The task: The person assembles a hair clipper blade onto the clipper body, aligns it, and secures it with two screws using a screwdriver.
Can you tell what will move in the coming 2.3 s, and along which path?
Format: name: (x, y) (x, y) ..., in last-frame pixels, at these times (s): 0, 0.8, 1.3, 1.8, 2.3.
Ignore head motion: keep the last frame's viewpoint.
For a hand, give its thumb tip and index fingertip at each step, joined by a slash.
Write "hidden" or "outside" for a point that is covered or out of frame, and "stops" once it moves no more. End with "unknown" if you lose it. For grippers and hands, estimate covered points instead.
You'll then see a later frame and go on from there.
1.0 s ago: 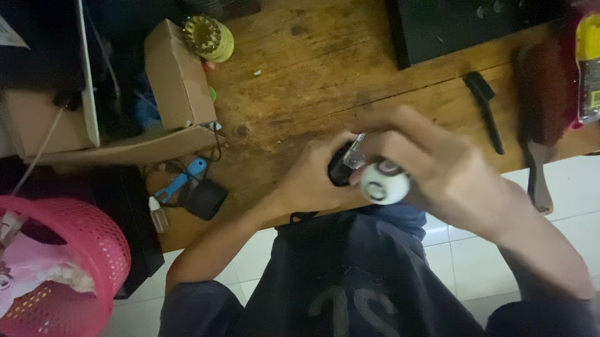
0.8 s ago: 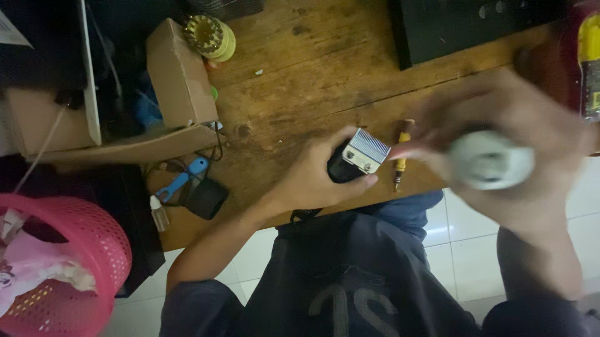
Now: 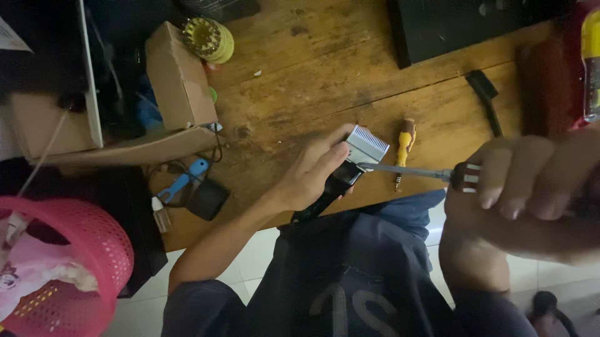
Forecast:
long screwdriver with stars-and-stripes handle: (462, 177) (451, 166) (439, 177) (424, 194) (487, 210)
left hand: (345, 145)/(369, 138) (341, 142)/(369, 136) (343, 148)/(366, 139) (350, 162)/(369, 141) (349, 160)/(370, 139)
right hand: outside/(579, 210) outside/(560, 180) (436, 222)/(538, 206) (561, 294)/(513, 240) (468, 229)/(506, 203)

